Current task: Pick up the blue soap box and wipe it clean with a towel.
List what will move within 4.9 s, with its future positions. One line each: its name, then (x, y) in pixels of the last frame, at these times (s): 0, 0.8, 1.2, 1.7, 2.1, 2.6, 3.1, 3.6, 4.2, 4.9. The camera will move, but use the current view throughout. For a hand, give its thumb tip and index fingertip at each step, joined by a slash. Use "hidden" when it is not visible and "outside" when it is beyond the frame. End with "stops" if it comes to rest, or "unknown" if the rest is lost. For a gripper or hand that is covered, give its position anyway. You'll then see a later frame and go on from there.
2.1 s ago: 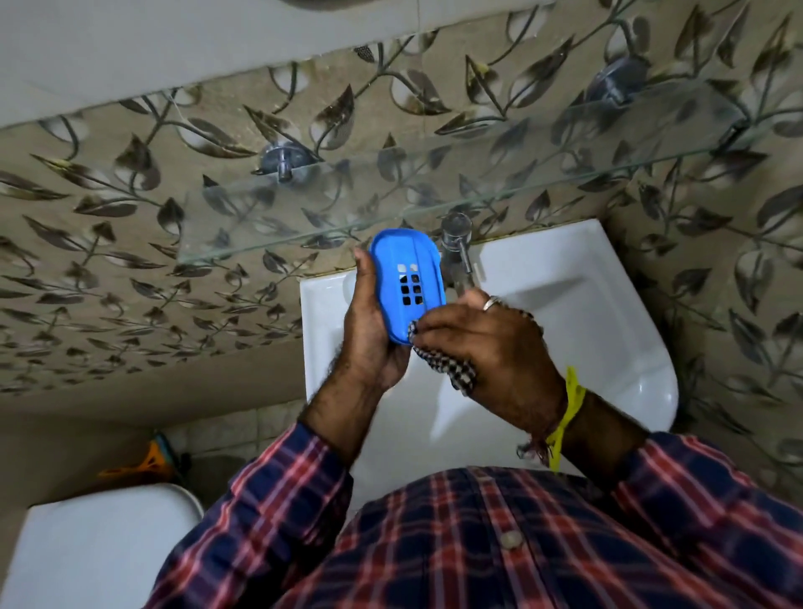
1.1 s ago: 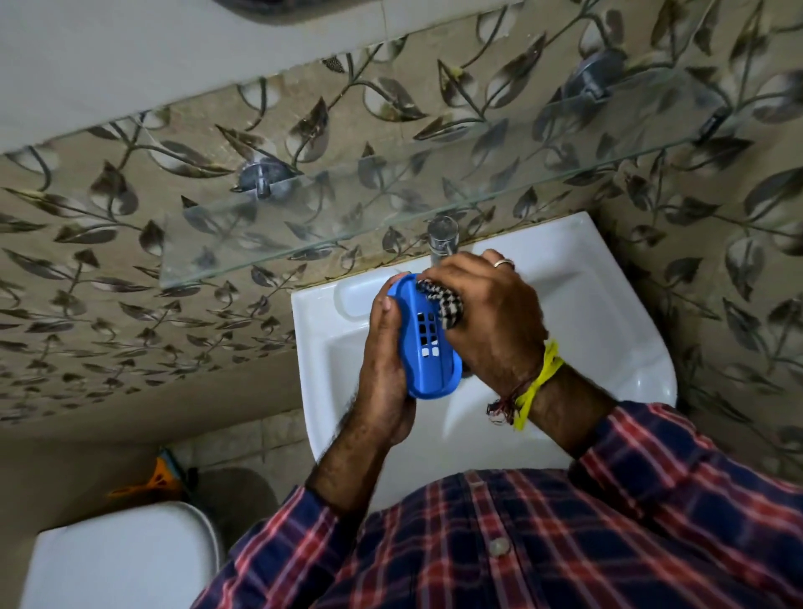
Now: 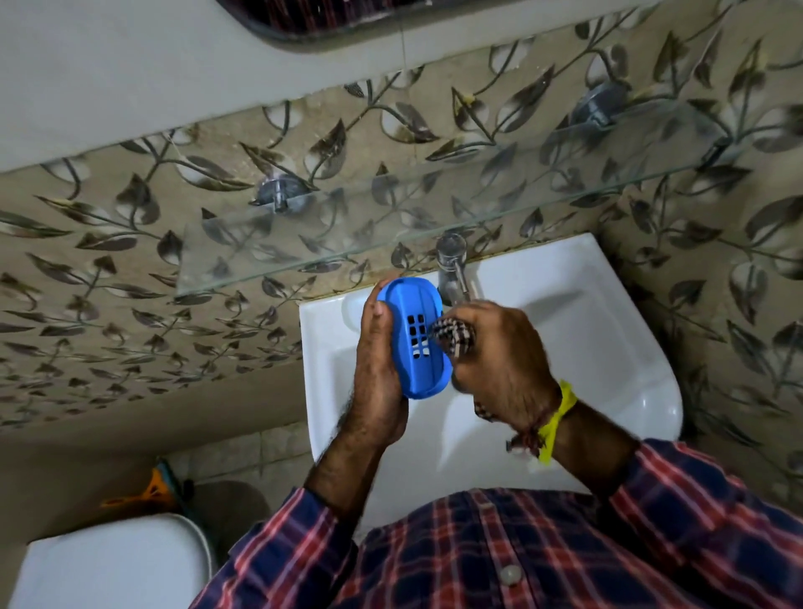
blue slotted soap box: (417, 337) (413, 332) (420, 333) (414, 336) (444, 342) (424, 375) (424, 352) (423, 342) (422, 312) (414, 328)
black and white checkered towel: (454, 337) (457, 379) (462, 376) (444, 344) (496, 315) (457, 372) (469, 343) (445, 340) (481, 323) (471, 346)
left hand: (384, 303)/(407, 289) (387, 299)/(406, 289) (390, 298)/(412, 290) (379, 307)/(430, 302) (450, 333)/(430, 309) (444, 373)/(456, 362) (429, 350)/(440, 342) (432, 339)/(419, 314) (417, 316)/(399, 328) (419, 313)/(400, 302)
right hand: (451, 340)/(441, 332) (467, 381)/(427, 378) (469, 380)/(433, 375) (452, 347)/(421, 325) (503, 297)/(498, 273) (455, 359)/(430, 333) (453, 331)/(454, 299) (437, 318)/(421, 290) (466, 301)/(469, 280) (457, 314)/(459, 304)

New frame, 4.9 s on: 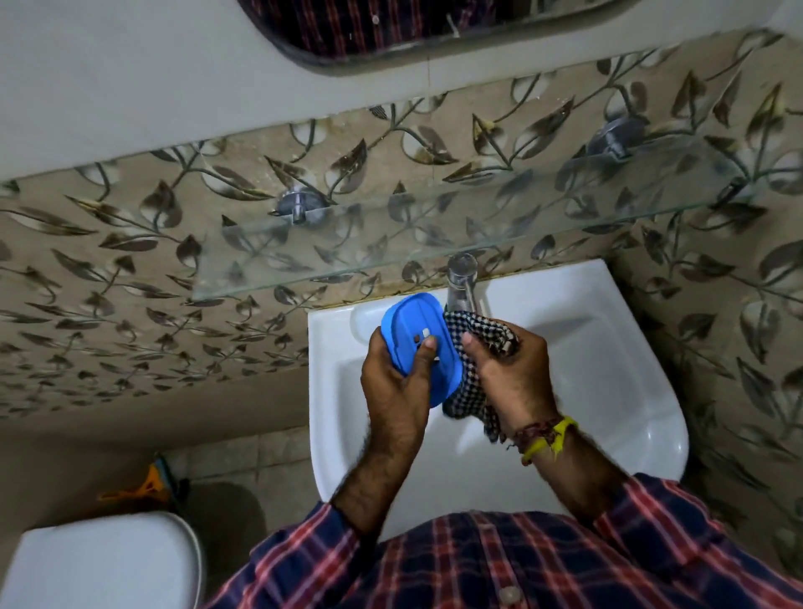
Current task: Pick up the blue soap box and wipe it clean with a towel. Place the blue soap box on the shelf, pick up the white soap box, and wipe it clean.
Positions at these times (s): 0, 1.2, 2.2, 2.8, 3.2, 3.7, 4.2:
blue slotted soap box: (422, 348) (426, 219) (404, 224) stops
white soap box lid: (368, 321) (368, 321) (383, 321) (430, 373) (464, 382) (462, 372) (478, 375)
black and white checkered towel: (477, 369) (476, 355) (499, 375) (506, 371) (488, 402) (484, 389) (506, 382)
left hand: (428, 333)/(410, 321) (465, 255)/(419, 187) (390, 352)/(362, 304) (414, 397)/(430, 342) (467, 368)/(448, 323) (440, 321)/(471, 311) (468, 328)/(495, 320)
right hand: (465, 336)/(468, 326) (481, 328)/(471, 320) (498, 354)/(491, 342) (502, 366)/(507, 354) (475, 363)/(476, 356) (452, 351)/(456, 337) (476, 343)/(473, 326)

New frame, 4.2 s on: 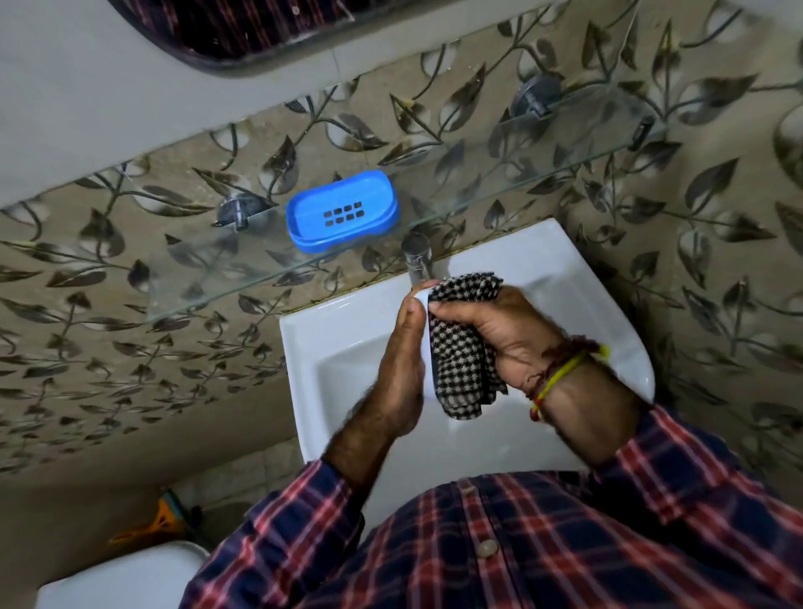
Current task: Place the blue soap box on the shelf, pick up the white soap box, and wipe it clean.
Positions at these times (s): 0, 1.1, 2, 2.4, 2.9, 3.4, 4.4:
white soap box lid: (427, 342) (438, 329) (424, 339) (422, 336) (411, 336) (409, 331) (408, 342)
black and white checkered towel: (463, 345) (478, 393) (468, 382) (466, 380) (453, 373) (458, 393) (454, 369)
left hand: (419, 301)/(448, 290) (417, 290)/(439, 281) (406, 326)/(420, 301) (396, 311)/(426, 296) (377, 289)/(425, 294) (375, 286)/(402, 289) (404, 338)/(405, 295)
right hand: (428, 314)/(424, 298) (437, 379)/(437, 375) (427, 343)/(421, 335) (431, 348)/(421, 342) (413, 349)/(416, 347) (416, 377)/(415, 373) (412, 334)/(405, 334)

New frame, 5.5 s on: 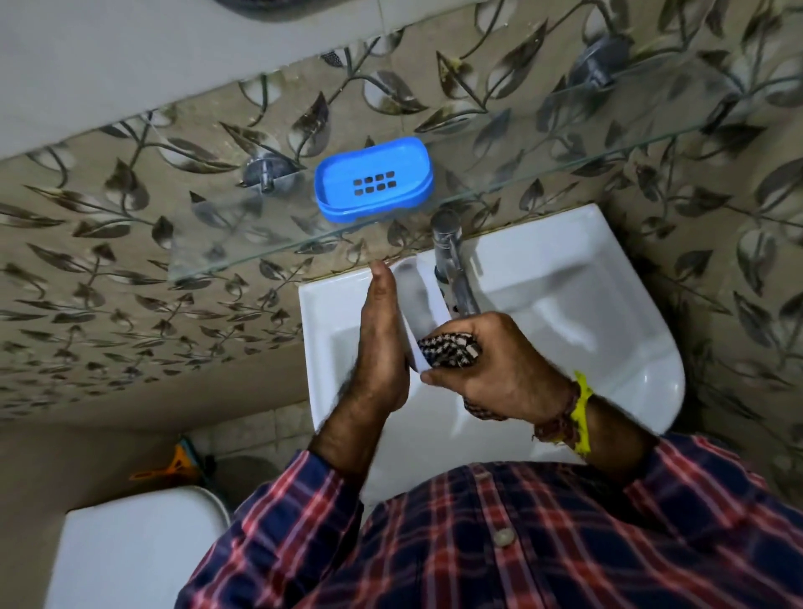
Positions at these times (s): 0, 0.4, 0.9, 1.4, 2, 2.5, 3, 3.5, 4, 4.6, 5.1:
white soap box lid: (420, 308) (446, 351) (446, 340) (435, 330) (429, 316) (426, 322) (430, 334) (421, 323) (420, 333) (416, 330) (423, 344)
black and white checkered towel: (452, 352) (471, 346) (459, 345) (456, 362) (458, 360) (438, 330) (457, 339) (442, 375) (518, 331) (460, 328) (447, 334)
left hand: (378, 261)/(420, 265) (402, 277)/(479, 289) (407, 279)/(477, 288) (393, 273)/(455, 294) (386, 255)/(430, 273) (390, 260)/(449, 274) (399, 278)/(466, 286) (381, 261)/(423, 281) (420, 329)/(424, 312) (401, 319)/(406, 308) (411, 331)/(411, 320)
right hand: (421, 372)/(430, 359) (439, 309)/(446, 301) (446, 326)/(425, 304) (443, 362)/(436, 354) (460, 358)/(435, 346) (435, 332)/(413, 304) (445, 313)/(423, 291) (460, 355)/(425, 358) (493, 301)/(494, 277) (444, 312)/(439, 285) (441, 340)/(427, 304)

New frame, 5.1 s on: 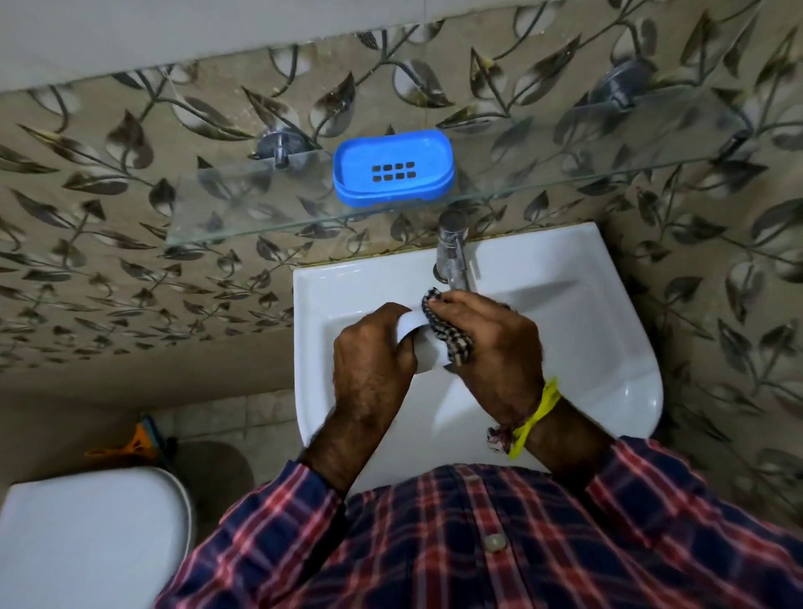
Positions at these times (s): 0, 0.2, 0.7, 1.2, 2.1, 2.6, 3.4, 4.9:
white soap box lid: (423, 338) (408, 326) (416, 317) (420, 320) (419, 331) (419, 325) (423, 316) (428, 329)
black and white checkered towel: (449, 330) (448, 324) (470, 312) (468, 318) (448, 326) (451, 317) (468, 316) (448, 306)
left hand: (414, 324)/(413, 313) (389, 322)/(397, 304) (394, 319)/(402, 303) (422, 302)/(411, 303) (414, 307)/(414, 301) (411, 298)/(403, 293) (419, 302)/(400, 258) (397, 294)/(440, 291)
right hand: (442, 336)/(433, 298) (451, 311)/(434, 286) (462, 302)/(457, 276) (463, 305)/(455, 276) (443, 316)/(433, 283) (453, 311)/(435, 278) (455, 282)/(458, 275) (454, 313)/(428, 278)

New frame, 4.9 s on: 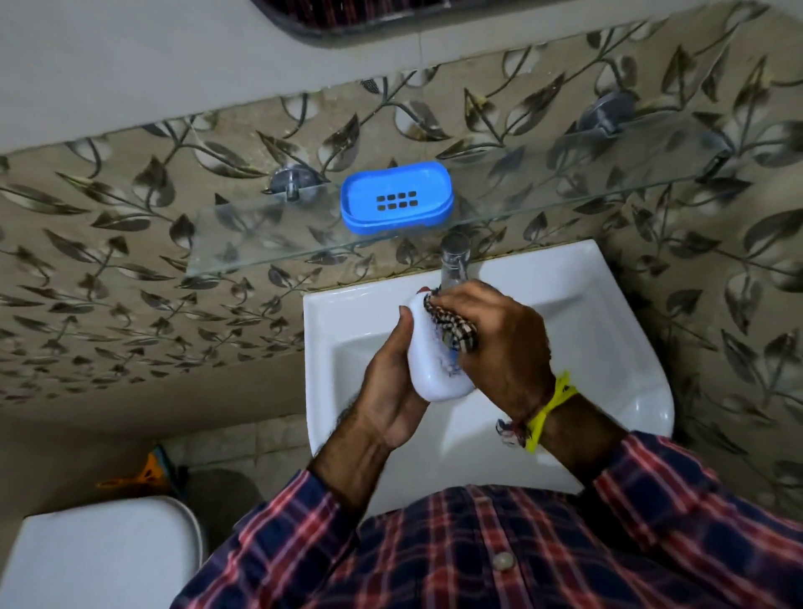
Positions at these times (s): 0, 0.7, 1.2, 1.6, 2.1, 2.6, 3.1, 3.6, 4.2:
white soap box lid: (435, 348) (428, 332) (419, 318) (436, 332) (434, 335) (419, 318) (406, 308) (378, 394) (422, 379)
black and white checkered towel: (453, 325) (447, 353) (462, 377) (457, 332) (469, 318) (480, 375) (450, 375) (546, 403) (553, 355)
left hand: (404, 315)/(446, 311) (394, 297)/(443, 303) (380, 288)/(436, 292) (402, 295)/(452, 301) (404, 296)/(447, 298) (379, 288)/(421, 287) (379, 286)/(396, 283) (379, 373)/(354, 356) (412, 351)/(410, 344)
right hand: (459, 331)/(433, 298) (447, 351)/(425, 327) (457, 368)/(438, 350) (464, 340)/(439, 305) (466, 323)/(446, 289) (478, 369)/(453, 329) (454, 375)/(415, 339) (549, 363)/(546, 359) (558, 331)/(560, 326)

